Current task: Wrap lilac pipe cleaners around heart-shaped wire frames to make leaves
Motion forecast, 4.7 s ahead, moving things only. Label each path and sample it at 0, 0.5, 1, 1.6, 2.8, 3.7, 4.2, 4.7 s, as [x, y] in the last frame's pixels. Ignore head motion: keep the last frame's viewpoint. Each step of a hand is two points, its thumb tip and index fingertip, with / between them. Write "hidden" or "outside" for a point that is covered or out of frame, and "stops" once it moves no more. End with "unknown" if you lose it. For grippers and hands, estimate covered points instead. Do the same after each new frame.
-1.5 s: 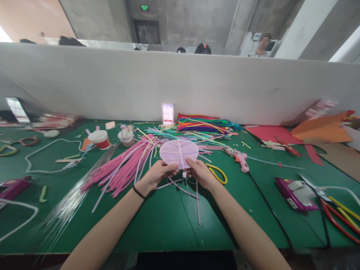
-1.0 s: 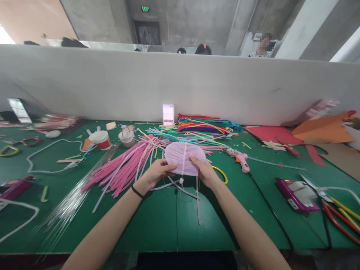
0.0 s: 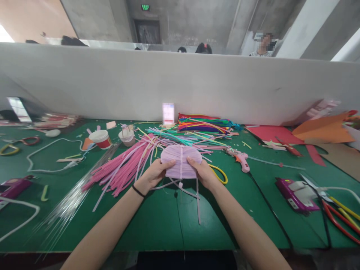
lilac pipe-cleaner leaf on heart-shaped wire frame: [181, 161] [180, 162] [196, 152] [196, 153] [178, 161] [180, 162] [180, 162] [178, 158]
short lilac pipe cleaner: [166, 185] [166, 185] [166, 185] [167, 166] [179, 150] [181, 174] stops
left hand: [177, 163]/[179, 159] [173, 158]/[174, 157] [171, 162]/[172, 166] [171, 163]/[169, 162] [172, 168]/[177, 169] [168, 165]/[172, 169] [170, 168]/[172, 169] [167, 164]/[169, 164]
right hand: [188, 159]/[184, 155] [188, 158]/[184, 158] [209, 148]/[210, 148] [210, 151]/[211, 146] [180, 149]/[180, 146] [191, 178]/[192, 181] [191, 179]/[191, 181] [193, 176]/[193, 180]

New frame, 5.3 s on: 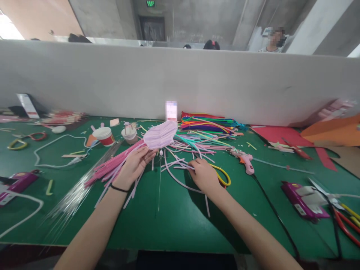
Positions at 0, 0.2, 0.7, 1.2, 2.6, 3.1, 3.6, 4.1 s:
lilac pipe-cleaner leaf on heart-shaped wire frame: [160, 136] [163, 137] [163, 139] [165, 140] [157, 135] [151, 131] [164, 136] [178, 149]
long lilac pipe cleaner: [180, 183] [180, 183] [180, 183] [180, 183] [176, 177] [176, 178] [229, 136] [225, 154]
short lilac pipe cleaner: [183, 167] [173, 163] [170, 164] hidden hidden hidden hidden hidden
left hand: [149, 149]/[151, 146] [151, 150]/[153, 148] [154, 152]/[154, 150] [155, 151]/[156, 148] [146, 148]/[148, 145] [141, 145]/[142, 143] [154, 149]/[153, 148] [164, 159]/[165, 159]
right hand: [189, 167]/[188, 166] [178, 161]/[178, 159] [179, 161]/[179, 160] [188, 156]/[187, 155] [177, 174]/[179, 172] [176, 176]/[179, 176] [209, 146]/[207, 140] [212, 153]/[210, 160]

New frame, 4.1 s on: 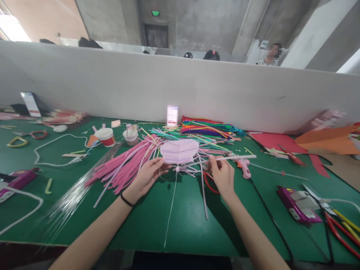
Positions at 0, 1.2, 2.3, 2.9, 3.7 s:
lilac pipe-cleaner leaf on heart-shaped wire frame: [179, 151] [181, 165] [178, 169] [176, 171] [175, 171]
long lilac pipe cleaner: [224, 158] [204, 171] [189, 175] [184, 166] [191, 165]
left hand: [165, 161]/[166, 161] [181, 188]/[184, 175] [171, 180]/[172, 182] [167, 181]/[167, 178] [160, 182]/[161, 180]
right hand: [211, 157]/[209, 164] [205, 165]/[202, 174] [190, 180]/[187, 181] [183, 181]/[182, 182] [188, 178]/[184, 175]

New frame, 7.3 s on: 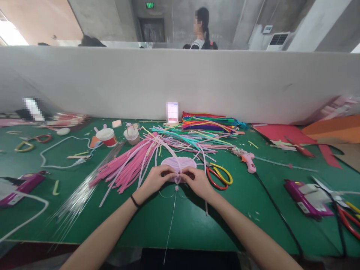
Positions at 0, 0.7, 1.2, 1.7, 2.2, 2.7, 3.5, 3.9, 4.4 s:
lilac pipe-cleaner leaf on heart-shaped wire frame: [178, 167] [179, 167] [178, 166] [180, 163] [179, 160] [177, 156] [173, 148] [173, 149] [166, 187]
long lilac pipe cleaner: [174, 157] [161, 171] [156, 168] [149, 165] [150, 163] [155, 165] [146, 171] [145, 172] [177, 217]
left hand: [177, 175]/[177, 177] [179, 178]/[179, 179] [175, 173]/[176, 174] [161, 168]/[160, 169] [159, 164]/[157, 166] [164, 160]/[167, 160] [168, 164]/[165, 152] [169, 168]/[165, 152] unknown
right hand: [181, 175]/[179, 176] [181, 177]/[179, 176] [179, 175]/[178, 177] [191, 168]/[192, 172] [190, 167]/[191, 172] [186, 168]/[185, 170] [184, 168]/[185, 169] [187, 166]/[186, 166] [184, 181]/[187, 183]

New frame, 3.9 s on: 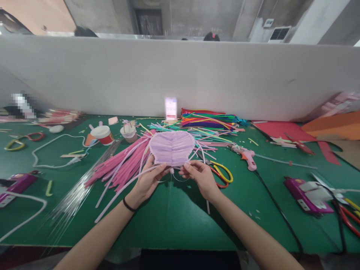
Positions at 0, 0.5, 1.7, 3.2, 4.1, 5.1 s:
lilac pipe-cleaner leaf on heart-shaped wire frame: [172, 148] [165, 187] [164, 183] [161, 196] [161, 180] [168, 171]
long lilac pipe cleaner: [143, 173] [176, 218] [180, 223] [188, 220] [185, 167] [179, 170]
right hand: [186, 165]/[186, 165] [184, 180]/[187, 182] [185, 176]/[184, 177] [204, 169]/[198, 164] [198, 190]/[199, 184] [191, 166]/[185, 163]

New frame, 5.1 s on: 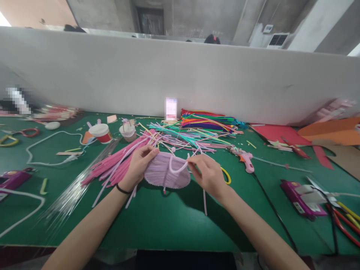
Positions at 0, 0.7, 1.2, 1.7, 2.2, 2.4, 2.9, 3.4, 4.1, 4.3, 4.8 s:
lilac pipe-cleaner leaf on heart-shaped wire frame: [167, 171] [164, 180] [167, 177] [174, 185] [175, 188] [175, 188] [172, 184] [171, 180] [182, 167] [180, 182] [180, 191]
long lilac pipe cleaner: [179, 170] [185, 149] [180, 162] [179, 168] [179, 169] [179, 169] [182, 169] [181, 164] [191, 160] [189, 175] [193, 179]
left hand: [159, 151]/[156, 156] [160, 151]/[157, 155] [162, 153]/[159, 157] [177, 168]/[177, 167] [179, 171]/[178, 171] [179, 171]/[178, 170] [176, 166]/[175, 167] [175, 164]/[174, 164] [182, 187]/[186, 155] [188, 166]/[191, 153] [188, 168]/[186, 173]
right hand: [191, 167]/[185, 163] [198, 166]/[194, 163] [195, 180]/[193, 157] [184, 171]/[182, 170] [181, 171]/[181, 173] [183, 170]/[184, 172] [192, 173]/[189, 171] [191, 166]/[190, 167] [198, 153]/[197, 151] [194, 164]/[192, 163] [188, 165]/[186, 162]

